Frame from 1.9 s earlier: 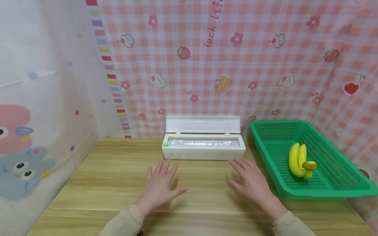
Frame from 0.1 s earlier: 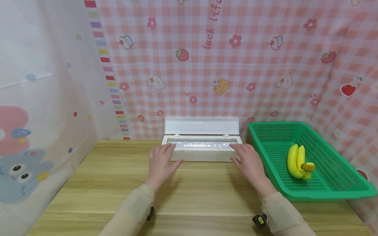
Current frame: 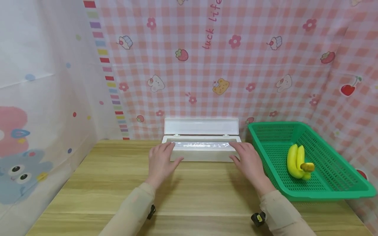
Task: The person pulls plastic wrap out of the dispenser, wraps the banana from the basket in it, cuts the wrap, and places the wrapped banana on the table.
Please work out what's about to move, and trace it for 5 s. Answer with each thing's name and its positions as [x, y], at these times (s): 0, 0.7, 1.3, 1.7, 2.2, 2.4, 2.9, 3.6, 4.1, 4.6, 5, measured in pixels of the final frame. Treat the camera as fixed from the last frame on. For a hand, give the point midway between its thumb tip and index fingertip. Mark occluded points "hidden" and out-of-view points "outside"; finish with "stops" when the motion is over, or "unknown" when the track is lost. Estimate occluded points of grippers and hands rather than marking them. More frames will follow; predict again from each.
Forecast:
left hand: [179, 149] [176, 140] [175, 139] [173, 139] [174, 140] [175, 140] [174, 142] [173, 142] [172, 139] [170, 136] [169, 134]
right hand: [227, 148] [227, 139] [229, 138] [229, 139] [228, 140] [227, 140] [227, 142] [229, 141] [229, 138] [230, 135] [232, 132]

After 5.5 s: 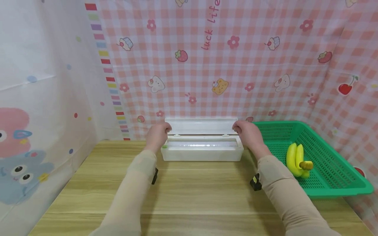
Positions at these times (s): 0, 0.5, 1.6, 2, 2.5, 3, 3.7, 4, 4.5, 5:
clear plastic wrap: [202, 136] [202, 134] [202, 130] [203, 128] [203, 126] [203, 123] [203, 120] [204, 119] stops
left hand: [169, 130] [168, 125] [166, 116] [166, 113] [165, 110] [165, 108] [163, 98] [163, 96] [162, 92] [161, 88]
right hand: [232, 127] [233, 124] [235, 115] [236, 112] [238, 108] [240, 102] [244, 96] [244, 93] [246, 90] [248, 87]

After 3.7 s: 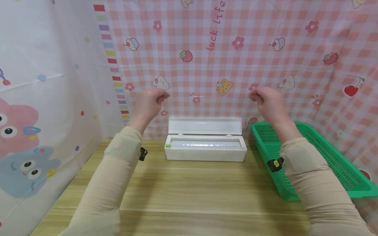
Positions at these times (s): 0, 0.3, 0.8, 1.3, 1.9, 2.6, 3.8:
clear plastic wrap: [207, 120] [208, 118] [208, 117] [209, 116] [209, 114] [210, 114] [210, 129]
left hand: [168, 98] [167, 96] [167, 91] [166, 88] [165, 85] [163, 85] [156, 109]
right hand: [248, 96] [249, 93] [251, 91] [253, 87] [257, 84] [260, 84] [267, 116]

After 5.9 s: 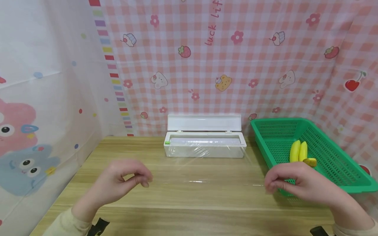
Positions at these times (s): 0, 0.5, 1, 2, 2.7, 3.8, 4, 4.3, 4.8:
clear plastic wrap: [207, 163] [207, 175] [207, 180] [207, 185] [207, 188] [207, 191] stops
left hand: [150, 177] [153, 200] [159, 212] [164, 218] [165, 222] [174, 188] [176, 186] [178, 188] [178, 191]
right hand: [265, 185] [262, 206] [255, 219] [249, 230] [248, 232] [241, 197] [242, 193] [241, 190] [242, 189]

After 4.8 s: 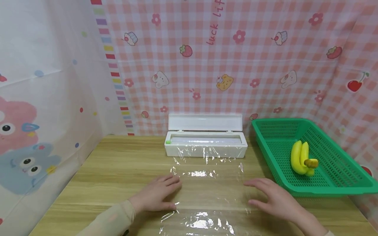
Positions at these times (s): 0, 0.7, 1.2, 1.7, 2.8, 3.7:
right hand: [243, 189] [246, 183] [250, 177] [259, 171] [284, 163] [296, 156]

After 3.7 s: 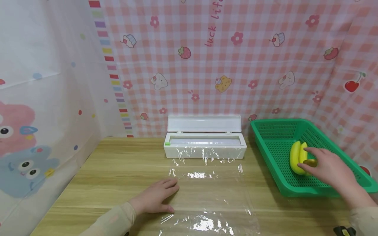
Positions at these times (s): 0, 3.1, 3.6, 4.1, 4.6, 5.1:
yellow banana bunch: [300, 161] hidden hidden [297, 153] [293, 144] [283, 138]

